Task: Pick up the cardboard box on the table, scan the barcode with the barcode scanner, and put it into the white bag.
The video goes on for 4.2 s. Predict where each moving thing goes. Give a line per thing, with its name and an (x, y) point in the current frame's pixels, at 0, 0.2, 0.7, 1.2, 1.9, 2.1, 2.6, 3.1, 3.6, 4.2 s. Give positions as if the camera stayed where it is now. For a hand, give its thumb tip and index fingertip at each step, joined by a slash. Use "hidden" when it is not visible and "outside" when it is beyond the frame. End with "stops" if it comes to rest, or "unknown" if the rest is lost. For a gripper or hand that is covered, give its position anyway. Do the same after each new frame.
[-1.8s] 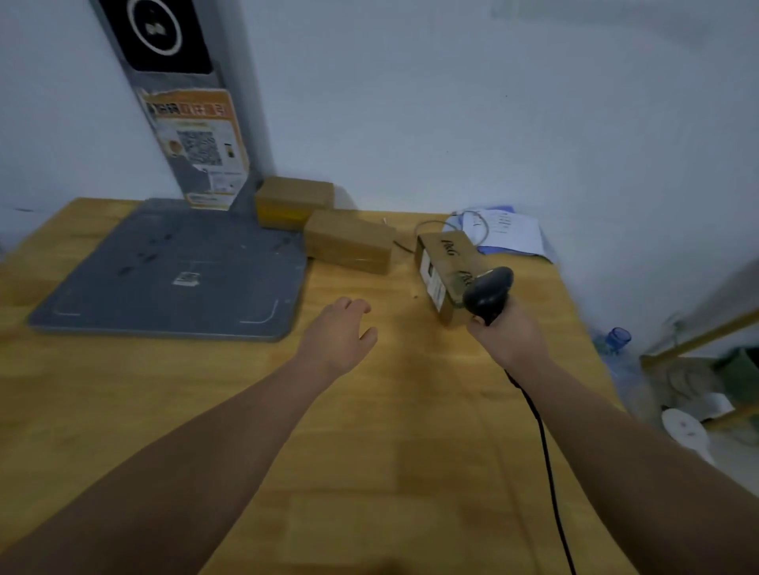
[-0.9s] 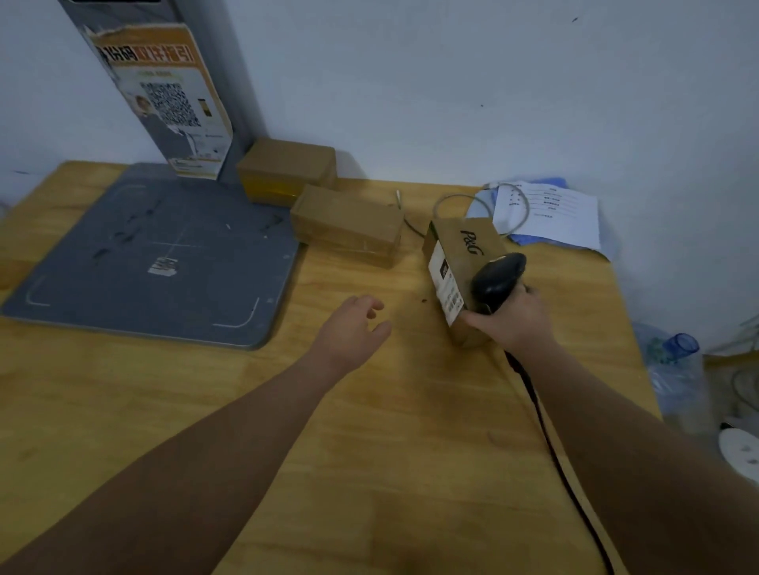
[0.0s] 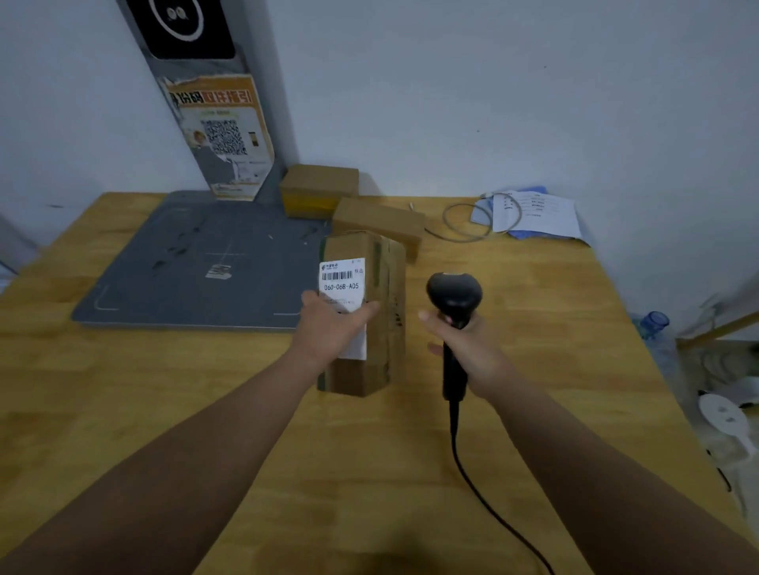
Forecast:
black barcode scanner: (454, 315) (429, 320) (440, 313) (413, 303) (393, 319) (393, 322) (361, 333) (183, 461) outside outside
P&G cardboard box with green tape: (363, 313) (377, 314) (383, 320) (344, 322) (323, 318) (323, 318) (296, 339) (65, 484) outside outside
left hand: (378, 302)/(331, 295) (376, 290)/(344, 296) (372, 318)/(346, 297) (343, 325)/(300, 294) (328, 325)/(279, 295) (328, 324)/(279, 295) (296, 341)/(243, 323) (22, 512)/outside outside outside
right hand: (416, 314)/(423, 307) (381, 332)/(388, 310) (403, 328)/(401, 312) (396, 323)/(399, 321) (373, 324)/(381, 363) (371, 328)/(380, 365) (339, 344)/(353, 380) (142, 503)/(165, 481) outside outside

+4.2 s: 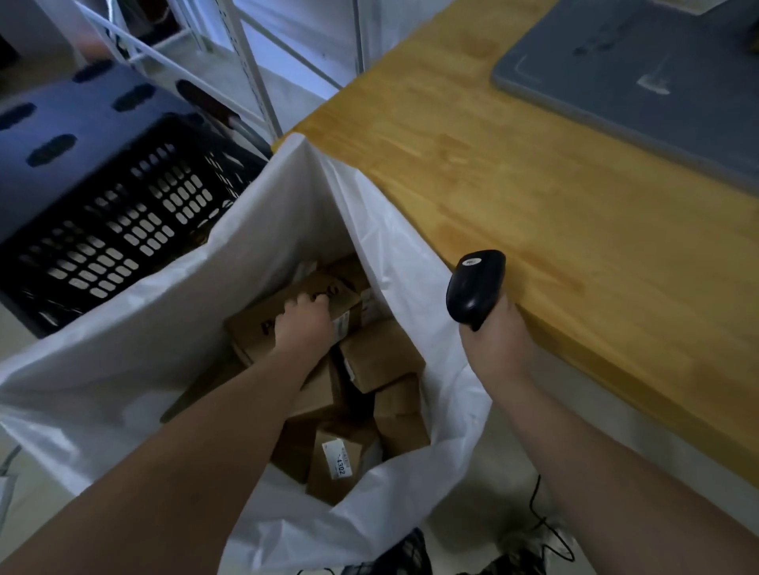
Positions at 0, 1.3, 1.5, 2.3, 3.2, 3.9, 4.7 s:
black barcode scanner: (476, 294) outside outside outside outside outside outside
left hand: (328, 318)/(320, 301) outside outside outside outside outside outside
right hand: (465, 317)/(478, 300) outside outside outside outside outside outside

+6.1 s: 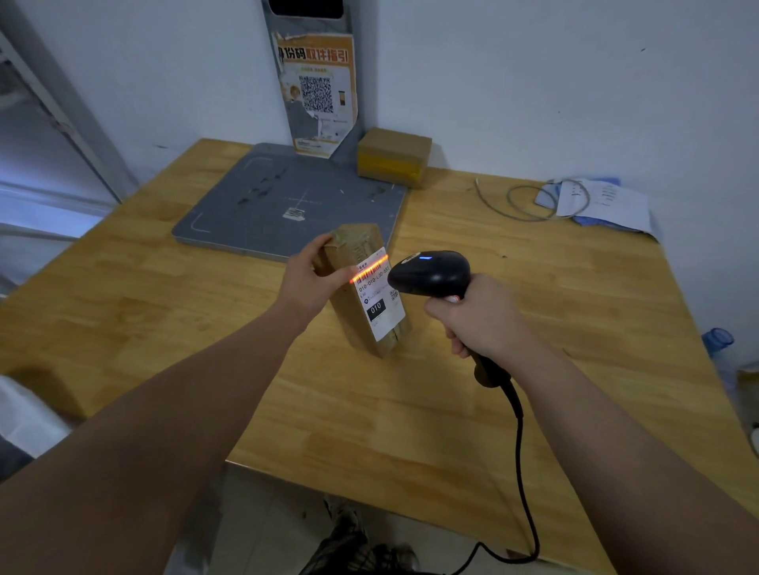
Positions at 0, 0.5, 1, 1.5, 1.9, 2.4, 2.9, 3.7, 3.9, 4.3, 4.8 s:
black barcode scanner: (442, 287) (423, 307) (185, 430) (135, 541) (113, 505) (139, 506) (301, 337) (434, 156) (432, 135) (432, 148) (432, 176)
long brown cardboard box: (364, 288) (350, 301) (136, 420) outside outside outside outside hidden hidden hidden hidden
cardboard box with yellow tape: (394, 157) (394, 157) (394, 157) (394, 157) (394, 157) (394, 157) (394, 157) (394, 157) (394, 157) (395, 157) (384, 187)
left hand: (356, 266)/(333, 232) (325, 279)/(297, 254) (25, 408)/outside outside outside (20, 553)/(40, 505) (185, 356)/(192, 326) (365, 173)/(357, 165) (373, 150)/(361, 149) (376, 138)/(358, 141) (351, 186)/(344, 175)
right hand: (430, 304)/(438, 313) (401, 322)/(411, 327) (156, 464)/(170, 477) outside/(131, 571) (106, 544)/(92, 546) (141, 540)/(138, 531) (293, 357)/(299, 359) (430, 176)/(436, 178) (424, 144)/(427, 148) (417, 145)/(424, 152) (415, 174)/(417, 171)

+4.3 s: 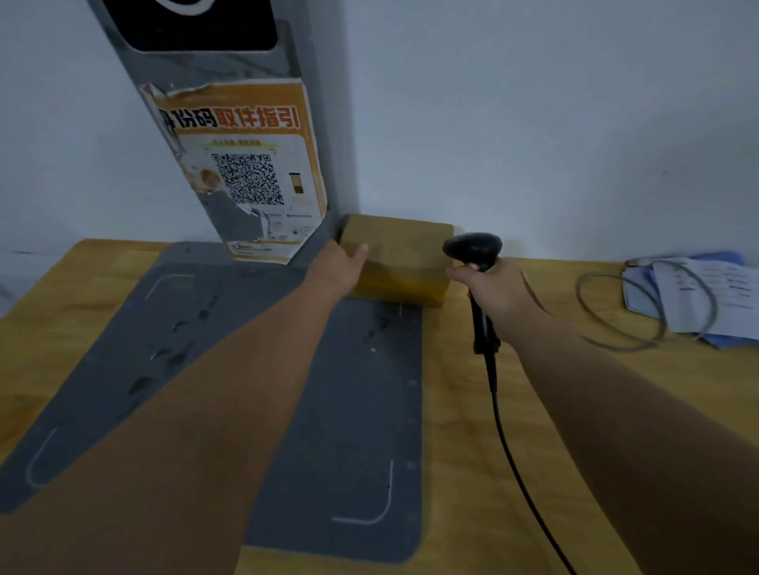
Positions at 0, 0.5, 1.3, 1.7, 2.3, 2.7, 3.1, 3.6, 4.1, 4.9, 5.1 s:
black barcode scanner: (477, 268) (510, 359) outside outside outside outside outside hidden outside outside outside
cardboard box with yellow tape: (397, 260) (393, 336) outside outside outside outside outside outside outside outside outside
left hand: (365, 244)/(333, 244) (337, 367)/(320, 332) outside outside outside outside outside outside outside outside outside
right hand: (448, 264)/(461, 273) (471, 354)/(474, 347) outside outside outside outside outside unknown

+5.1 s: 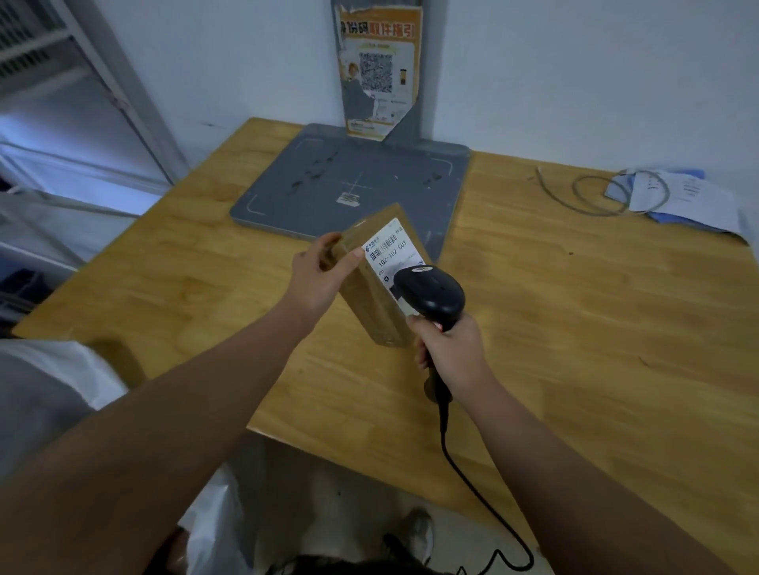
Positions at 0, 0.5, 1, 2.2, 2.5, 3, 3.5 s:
black barcode scanner: (433, 306) (216, 420) (190, 470) (304, 448) (492, 386) (561, 299) (511, 274)
cardboard box with yellow tape: (382, 275) (121, 414) (3, 514) (164, 538) (164, 538) hidden hidden
left hand: (364, 246)/(342, 233) (23, 396)/(13, 381) outside (171, 451)/(186, 417) (355, 378)/(361, 336) (463, 300)/(461, 268) (441, 272)/(439, 255)
right hand: (409, 319)/(416, 330) (180, 433)/(196, 424) (176, 505)/(202, 468) (293, 476)/(315, 448) (471, 400)/(495, 384) (535, 321)/(554, 317) (496, 287)/(514, 291)

